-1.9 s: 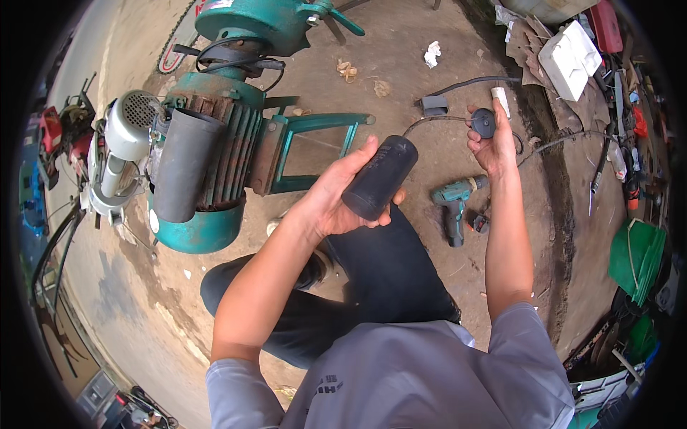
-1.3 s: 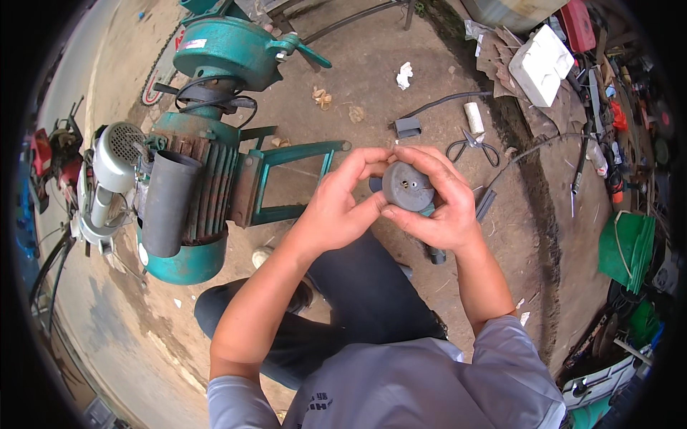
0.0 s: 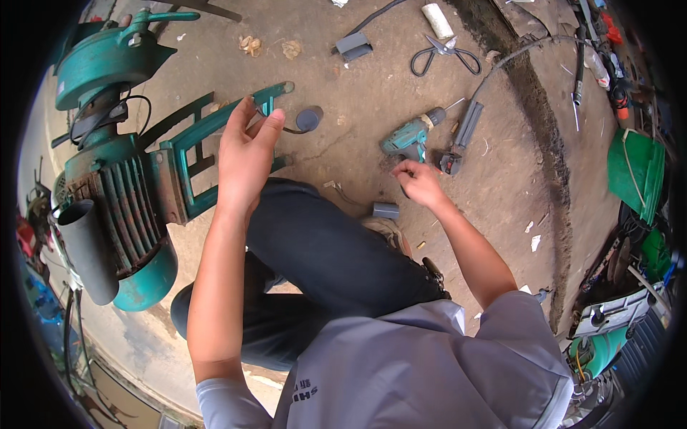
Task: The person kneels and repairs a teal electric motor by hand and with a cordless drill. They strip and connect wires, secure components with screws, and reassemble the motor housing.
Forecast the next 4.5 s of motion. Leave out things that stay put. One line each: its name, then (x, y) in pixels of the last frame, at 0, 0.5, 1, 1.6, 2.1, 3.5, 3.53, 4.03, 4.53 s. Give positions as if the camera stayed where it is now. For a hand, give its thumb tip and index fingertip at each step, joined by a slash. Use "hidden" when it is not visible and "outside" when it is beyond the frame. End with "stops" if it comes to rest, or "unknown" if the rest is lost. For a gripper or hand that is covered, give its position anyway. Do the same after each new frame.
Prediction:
black cylindrical capacitor with wires: (309, 118) (283, 127) (271, 208) (199, 213) (231, 218) hidden hidden hidden hidden
gray round capacitor end cap: (386, 211) hidden hidden (281, 135) (238, 177) (221, 212) (221, 212) (227, 200) (227, 198)
left hand: (277, 108)/(248, 98) (268, 177)/(264, 157) (233, 191)/(237, 153) (169, 212)/(170, 181) (201, 222)/(214, 211) (227, 219)/(242, 227) (229, 219)/(242, 225) (230, 207)/(241, 216) (226, 211)/(228, 205)
right hand: (396, 175)/(394, 169) (370, 204)/(372, 201) (281, 192)/(284, 185) (306, 94)/(280, 98) (246, 168)/(234, 132) (246, 221)/(215, 168) (246, 221)/(215, 168) (251, 209)/(224, 163) (248, 206)/(223, 163)

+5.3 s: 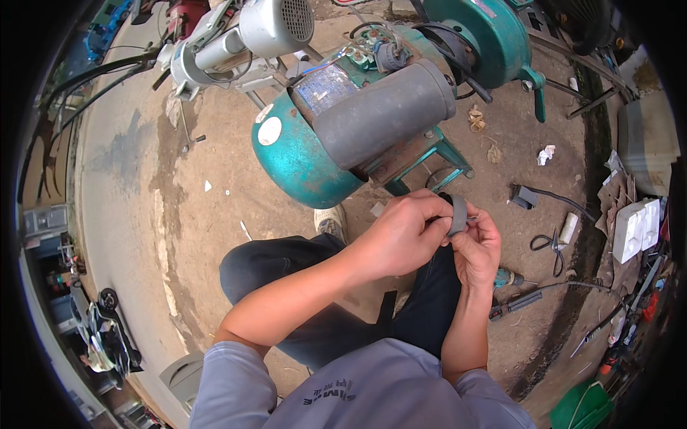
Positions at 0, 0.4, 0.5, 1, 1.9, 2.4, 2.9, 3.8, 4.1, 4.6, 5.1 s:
black cylindrical capacitor with wires: hidden hidden hidden (468, 229) (533, 143) (501, 106) (503, 96) (465, 96) (471, 100) (467, 102) (463, 84)
gray round capacitor end cap: (456, 213) (457, 210) (454, 208) (505, 218) (550, 134) hidden hidden hidden hidden hidden hidden
small gray rubber grommet: (391, 57) (391, 57) (391, 57) (391, 57) hidden hidden (405, 55) (402, 60) (402, 68) (399, 62) (404, 68)
left hand: (457, 224)/(455, 219) (460, 222)/(452, 219) (458, 219)/(448, 216) (488, 249)/(483, 177) (367, 95)/(354, 68) (394, 69)/(376, 45) (389, 70)/(390, 47) (386, 76)/(387, 51) (381, 75)/(387, 55) (374, 67)/(389, 50) (387, 68)/(388, 53)
right hand: (454, 239)/(463, 205) (460, 230)/(466, 224) (477, 233)/(479, 229) (579, 242)/(567, 223) (530, 81)/(515, 65) (480, 67)/(471, 60) (474, 50)/(459, 41) (424, 56)/(425, 62) (434, 44)/(422, 47) (445, 45)/(433, 43) (429, 47)/(422, 46)

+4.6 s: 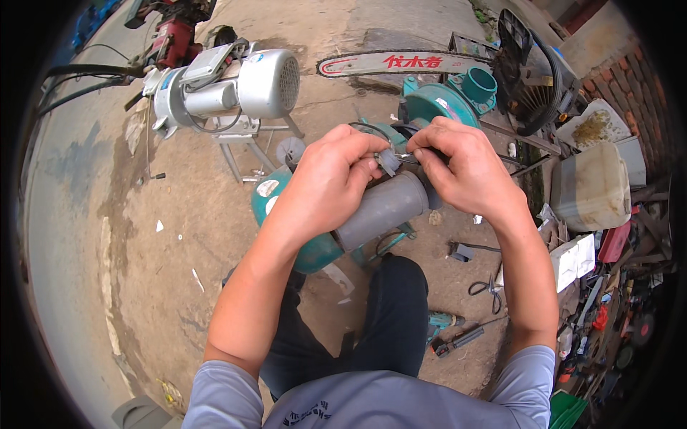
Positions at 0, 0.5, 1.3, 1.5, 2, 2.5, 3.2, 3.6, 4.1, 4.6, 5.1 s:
black cylindrical capacitor with wires: (434, 197) (431, 182) (436, 181) (435, 179) (436, 182) hidden hidden hidden hidden hidden hidden
small gray rubber grommet: (389, 162) (391, 166) (397, 157) (395, 157) (393, 157) (386, 144) hidden hidden hidden hidden hidden
left hand: (367, 162)/(380, 148) (378, 165)/(378, 150) (384, 167)/(380, 150) (382, 162)/(378, 147) (375, 160)/(373, 151) (366, 144)/(365, 142) (340, 151)/(340, 141) (345, 147)/(348, 138) (361, 144)/(348, 136) (352, 147)/(339, 134) (315, 152)/(314, 144)
right hand: (425, 153)/(415, 148) (411, 150)/(404, 147) (409, 155)/(406, 145) (406, 156)/(405, 143) (401, 151)/(403, 137) (385, 159)/(380, 127) (379, 157)/(381, 148) (379, 157)/(388, 155) (390, 150)/(399, 150) (369, 169)/(370, 152) (395, 165)/(396, 160)

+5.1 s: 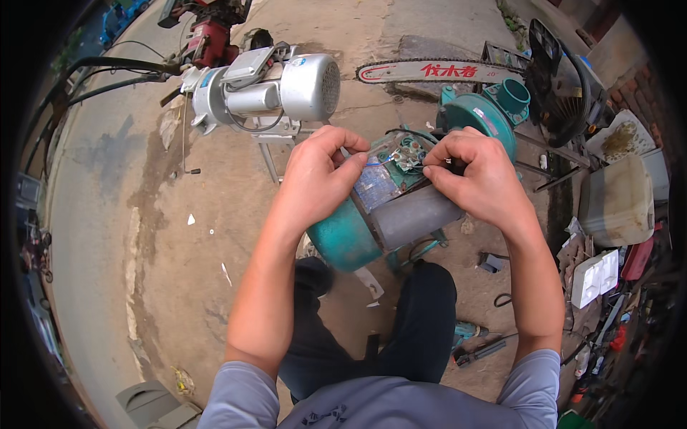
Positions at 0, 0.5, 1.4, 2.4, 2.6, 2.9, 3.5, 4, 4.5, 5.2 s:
left hand: (359, 155)/(358, 147) (379, 169)/(374, 160) (380, 158)/(376, 152) (384, 177)/(383, 167) (383, 176)/(382, 168) (381, 174)/(381, 167) (382, 174)/(380, 167) stops

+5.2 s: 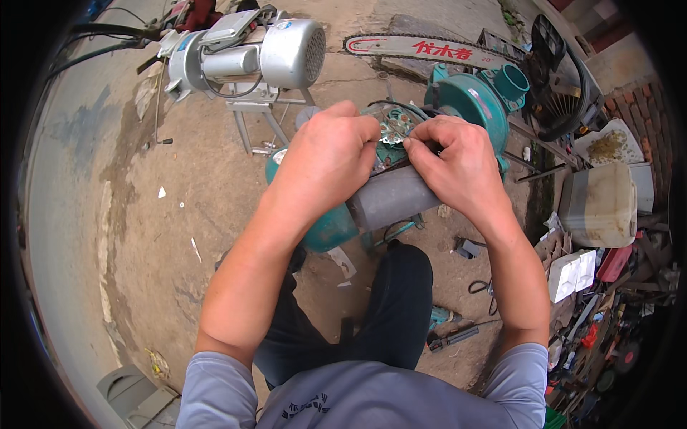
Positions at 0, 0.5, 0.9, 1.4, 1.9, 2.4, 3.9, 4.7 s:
left hand: (368, 142)/(369, 140) (367, 145)/(371, 139) (368, 145)/(371, 138) (370, 145)/(371, 139) (373, 141)/(371, 140) (376, 147)/(375, 140) (348, 135)/(344, 131) (381, 150)/(379, 136)
right hand: (416, 143)/(418, 143) (418, 143)/(419, 143) (417, 143)/(419, 143) (412, 141)/(415, 141) (410, 141)/(414, 141) (414, 147)/(419, 148) (371, 147)/(377, 128) (418, 139)/(418, 122)

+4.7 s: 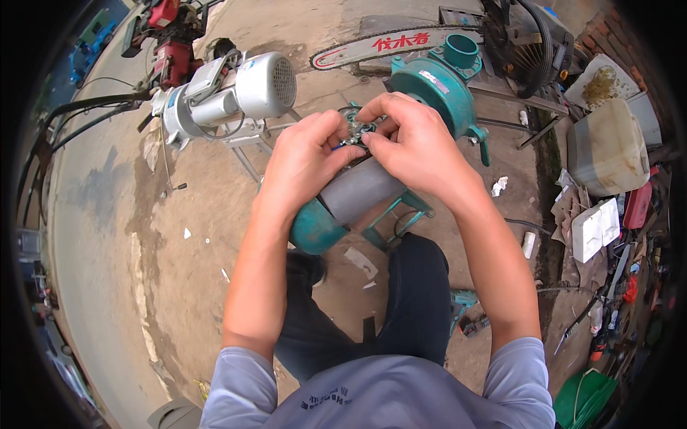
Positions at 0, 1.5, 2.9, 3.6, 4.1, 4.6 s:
teal cordless drill: (463, 304) (499, 317) (532, 106) (526, 99) (472, 44) (463, 46)
left hand: (350, 152)/(343, 140) (343, 164)/(358, 151) (357, 176)/(369, 156) (357, 179)/(359, 164) (358, 178)/(360, 163) (363, 182)/(369, 159)
right hand: (374, 134)/(372, 117) (486, 318)/(492, 316) (538, 160)/(514, 94) (537, 134)/(520, 81) (531, 78)/(482, 60) (503, 67)/(469, 34)

